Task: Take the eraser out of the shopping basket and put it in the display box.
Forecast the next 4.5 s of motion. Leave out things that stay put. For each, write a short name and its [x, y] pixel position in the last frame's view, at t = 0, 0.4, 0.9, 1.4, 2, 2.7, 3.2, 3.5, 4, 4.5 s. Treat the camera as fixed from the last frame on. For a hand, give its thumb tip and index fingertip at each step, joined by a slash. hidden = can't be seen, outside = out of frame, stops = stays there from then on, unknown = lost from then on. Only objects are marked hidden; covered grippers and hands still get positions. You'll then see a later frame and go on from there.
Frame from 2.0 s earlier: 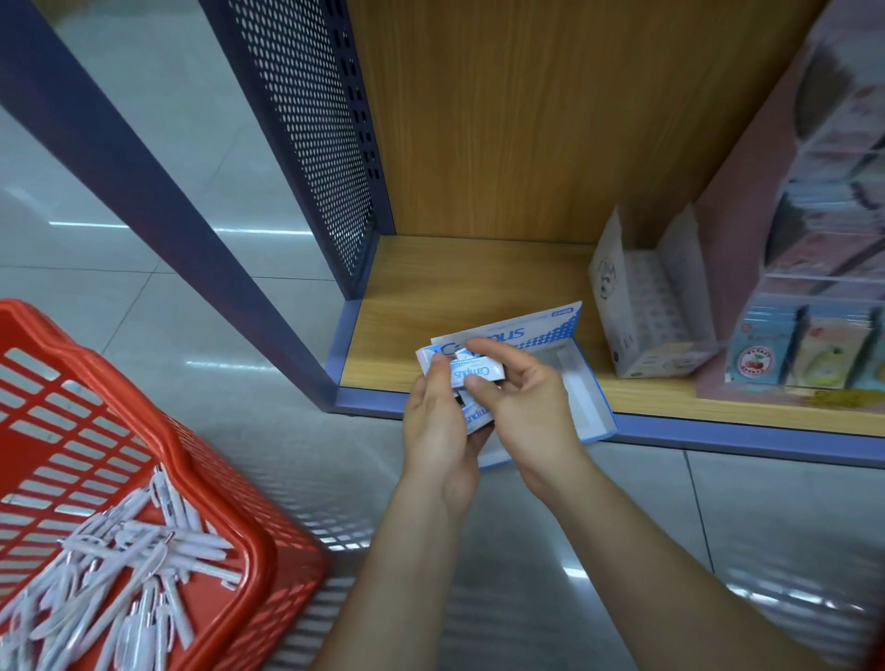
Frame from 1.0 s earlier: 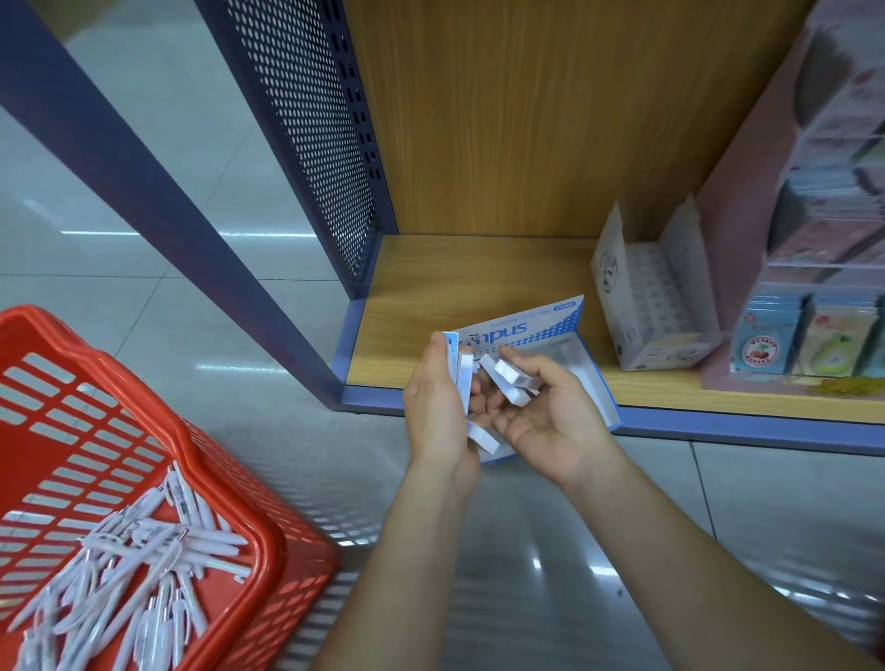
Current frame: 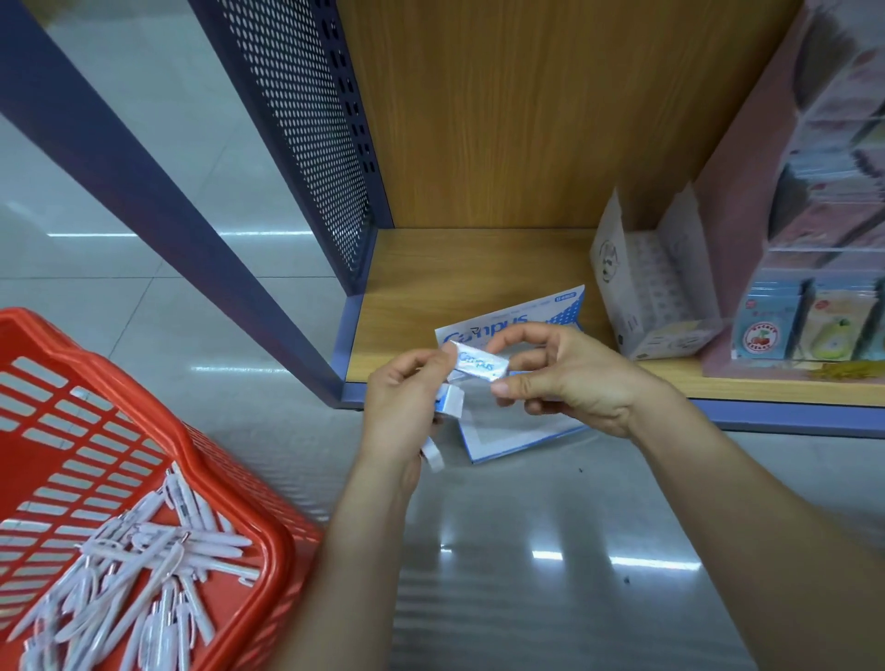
white and blue Campus eraser: [478, 362] [488, 379] [470, 383] [468, 374] [466, 376] hidden hidden hidden [458, 369] [458, 369]
white and blue Campus eraser: hidden hidden hidden hidden hidden [492, 346] [483, 363] [477, 369] [480, 391] [473, 398]
white and blue Campus eraser: [449, 400] [453, 426] hidden hidden hidden [475, 423] [456, 414] [450, 413] [448, 429] [453, 449]
white and blue Campus eraser: [431, 454] [438, 475] hidden hidden hidden [445, 470] [432, 465] [429, 471] [425, 477] hidden
left hand: [457, 343]/[460, 361] [451, 381]/[453, 381] [465, 405]/[449, 378] [463, 381]/[441, 378] [451, 378]/[442, 374] [493, 370]/[492, 380] [466, 359]/[471, 374] [454, 347]/[466, 371] [457, 375]/[451, 392] [463, 410]/[450, 401]
right hand: [487, 392]/[484, 357] [499, 382]/[506, 368] [483, 382]/[500, 361] [471, 384]/[478, 352] [490, 377]/[499, 375] [490, 350]/[495, 339] [497, 384]/[484, 341] [490, 350]/[490, 363] [493, 384]/[498, 384] [489, 396]/[494, 383]

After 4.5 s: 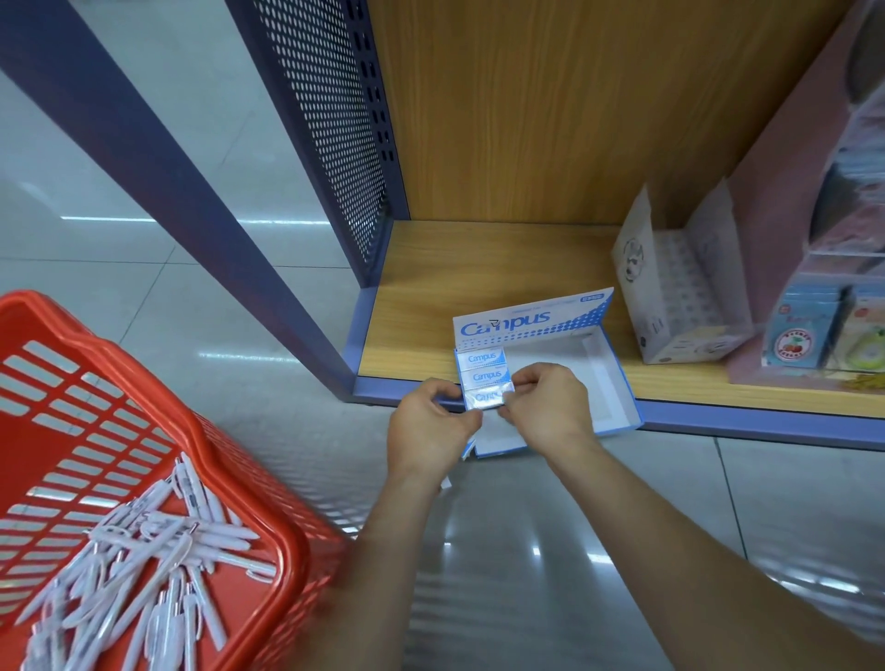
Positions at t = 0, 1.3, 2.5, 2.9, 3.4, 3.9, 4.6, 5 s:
blue and white Campus display box: [542, 372] [539, 364] [539, 364] [540, 362] [540, 357] stops
white and blue Campus eraser: [488, 397] hidden hidden [483, 379] stops
white and blue Campus eraser: [467, 450] [497, 379] [508, 396] [491, 405] [488, 398] stops
white and blue Campus eraser: hidden [420, 363] [469, 443] [468, 459] [462, 435] [456, 408] [510, 372] [511, 352]
white and blue Campus eraser: hidden [402, 353] hidden hidden hidden hidden [415, 388] [478, 449]
left hand: [478, 409]/[465, 399] [406, 335]/[411, 335] [472, 377]/[473, 399] [486, 410]/[465, 406] [477, 407]/[464, 405] [434, 345]/[457, 372] [408, 351]/[411, 324] [491, 362]/[507, 366]
right hand: [504, 395]/[510, 382] [496, 367]/[483, 381] [514, 415]/[512, 387] [496, 419]/[503, 392] [513, 407]/[514, 387] [475, 384]/[481, 386] [519, 366]/[517, 351] [506, 362]/[502, 336]

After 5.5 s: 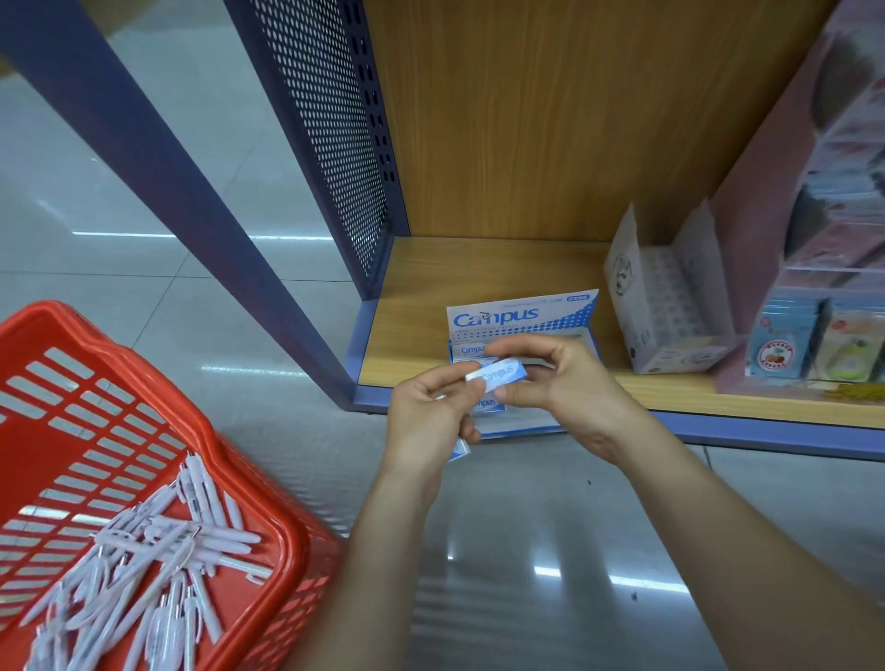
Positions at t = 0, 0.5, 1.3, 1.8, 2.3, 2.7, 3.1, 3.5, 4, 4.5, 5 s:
blue and white Campus display box: [526, 365] [526, 365] [531, 367] [528, 365] [528, 365] [528, 365] [529, 369] [526, 373] [501, 363] [490, 361] [490, 361]
white and blue Campus eraser: [495, 375] [504, 406] [482, 424] stops
white and blue Campus eraser: [458, 450] hidden hidden [454, 395] [491, 383] [500, 375] [532, 354] [519, 353] [492, 345] stops
left hand: [481, 377]/[485, 369] [446, 393]/[449, 392] [460, 422]/[466, 426] [433, 373]/[445, 348] [466, 376]/[468, 377] [472, 377]/[470, 372] [451, 391]/[464, 359] [447, 399]/[451, 357] [428, 375]/[425, 338] [783, 343]/[829, 349] outside
right hand: [493, 393]/[485, 355] [516, 399]/[517, 393] [501, 415]/[504, 397] [460, 399]/[464, 393] [501, 400]/[497, 371] [514, 368]/[523, 360] [546, 352]/[550, 342] [530, 366]/[532, 349] [516, 358]/[512, 328] [827, 358]/[796, 367] outside

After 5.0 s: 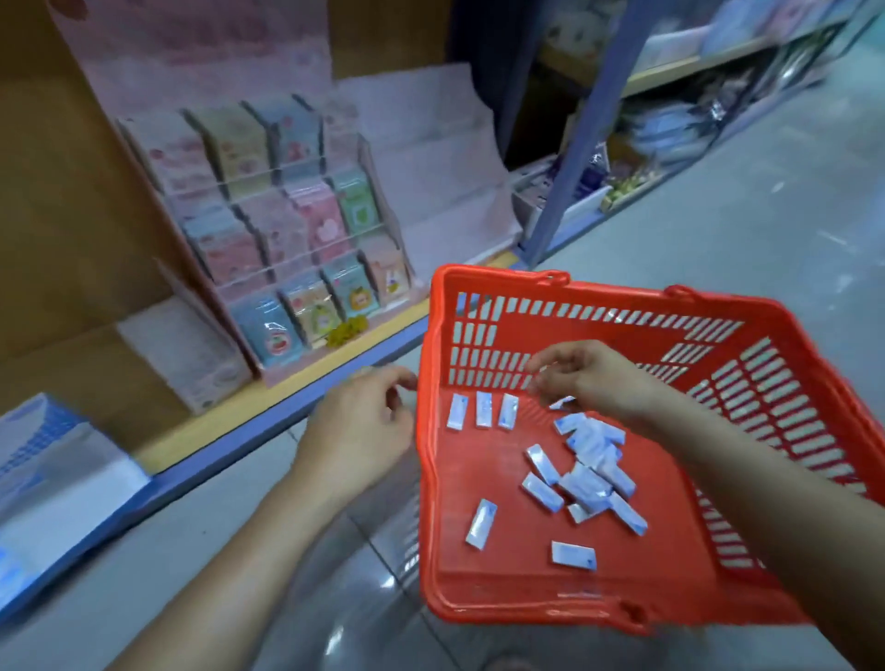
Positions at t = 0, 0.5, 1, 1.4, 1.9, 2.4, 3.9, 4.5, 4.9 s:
white and blue Campus eraser: [542, 493] [542, 493] [542, 493] [560, 524] [555, 523] [638, 416] outside outside [0, 523]
white and blue Campus eraser: hidden hidden [548, 446] [573, 426] [563, 425] hidden [63, 493] outside [40, 483]
white and blue Campus eraser: hidden hidden hidden hidden hidden hidden [125, 481] [59, 510] [76, 492]
left hand: [404, 403]/[421, 386] [565, 469]/[577, 456] [504, 516]/[520, 475] [532, 552]/[543, 511] [522, 521]/[530, 514] [603, 437]/[599, 414] [13, 526]/outside outside/[5, 496] outside
right hand: [540, 388]/[532, 380] [579, 445]/[587, 407] [539, 475]/[542, 446] [560, 428]/[557, 414] [554, 403]/[549, 411] [558, 378]/[553, 396] [53, 474]/[70, 468] outside/[20, 491] [18, 464]/[30, 463]

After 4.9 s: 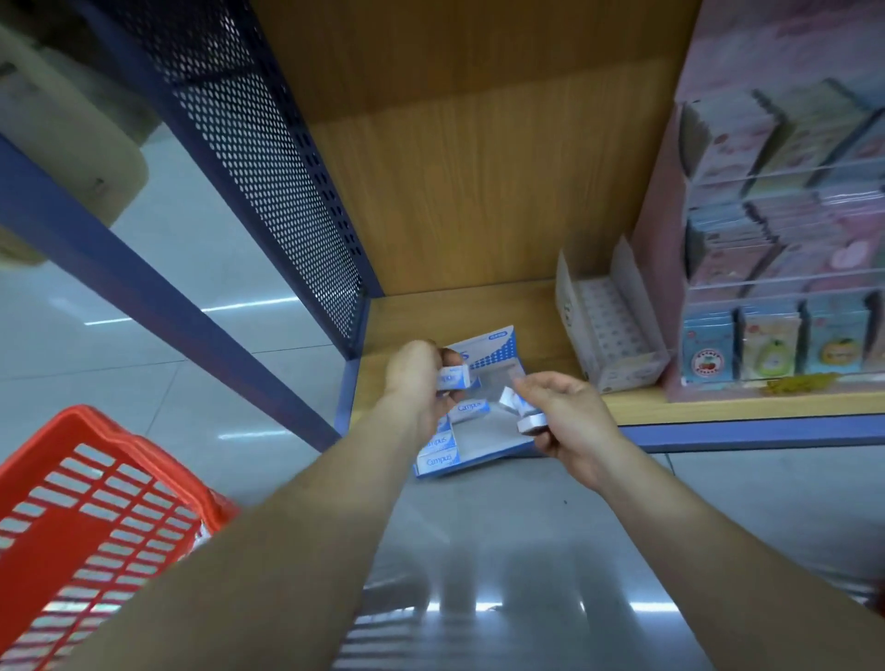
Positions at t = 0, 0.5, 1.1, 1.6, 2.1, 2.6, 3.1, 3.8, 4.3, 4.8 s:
blue and white Campus display box: [470, 404] [468, 402] [471, 433] [470, 428] [464, 423] stops
white and blue Campus eraser: [469, 410] [469, 410] [465, 443] [461, 425] [458, 423] stops
white and blue Campus eraser: [514, 401] [499, 431] [491, 463] [478, 460] [481, 429] [490, 442] [447, 428] [463, 429] stops
white and blue Campus eraser: hidden hidden hidden [494, 462] [498, 438] [506, 444] [483, 477] [497, 454] [499, 450] [500, 445]
white and blue Campus eraser: [532, 422] [516, 440] [506, 459] [497, 474] [506, 468] [516, 461] [517, 500] [521, 481] [526, 488] [524, 470]
left hand: [442, 373]/[459, 363] [419, 433]/[413, 403] [449, 452]/[435, 424] [448, 432]/[436, 424] [435, 415]/[427, 411] [454, 425]/[440, 413] [436, 379]/[455, 389] [434, 438]/[430, 419] [453, 441]/[437, 424] [450, 437]/[435, 418]
right hand: [508, 380]/[515, 383] [498, 409]/[489, 400] [483, 439]/[494, 439] [476, 442]/[483, 429] [480, 412]/[478, 410] [487, 432]/[474, 424] [441, 444]/[457, 445] [475, 417]/[486, 415] [488, 438]/[478, 419] [490, 414]/[484, 419]

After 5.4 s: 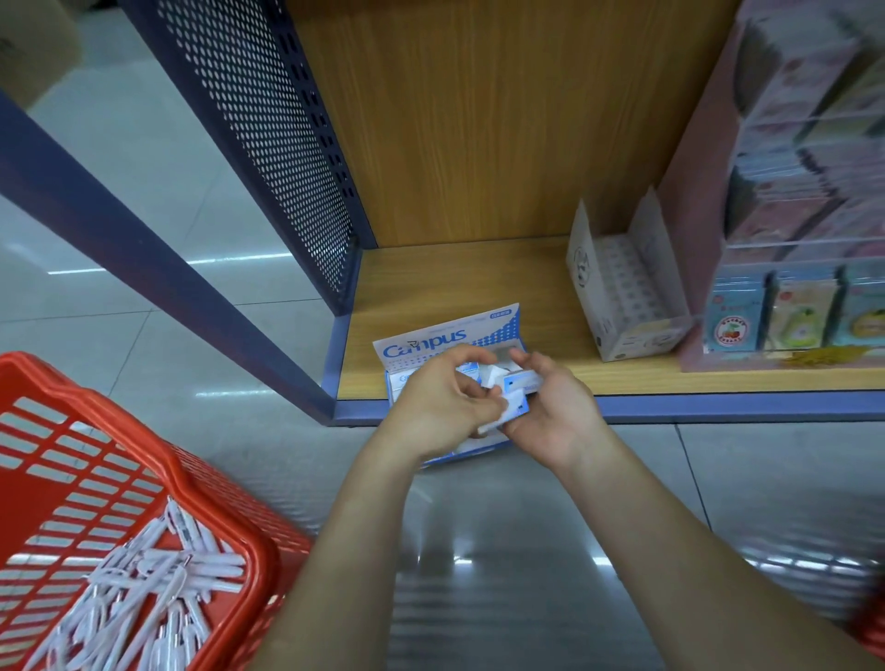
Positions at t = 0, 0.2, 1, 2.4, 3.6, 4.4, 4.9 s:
white and blue Campus eraser: [505, 410] [478, 374] [473, 383] [469, 416] stops
white and blue Campus eraser: [520, 382] [533, 369] [531, 421] [518, 398] [497, 380] [477, 386] [473, 436]
white and blue Campus eraser: [494, 375] [518, 355] [531, 375] [531, 402] [542, 376] [535, 377] hidden
left hand: [505, 404]/[502, 363] [466, 369]/[464, 353] [462, 386]/[458, 368] [451, 416]/[438, 406] [481, 364]/[490, 357] [457, 383]/[448, 380] [430, 433]/[416, 406]
right hand: [508, 355]/[493, 356] [535, 335]/[521, 326] [484, 385]/[484, 375] [510, 375]/[502, 364] [490, 391]/[486, 366] [487, 385]/[496, 380] [482, 420]/[501, 410]

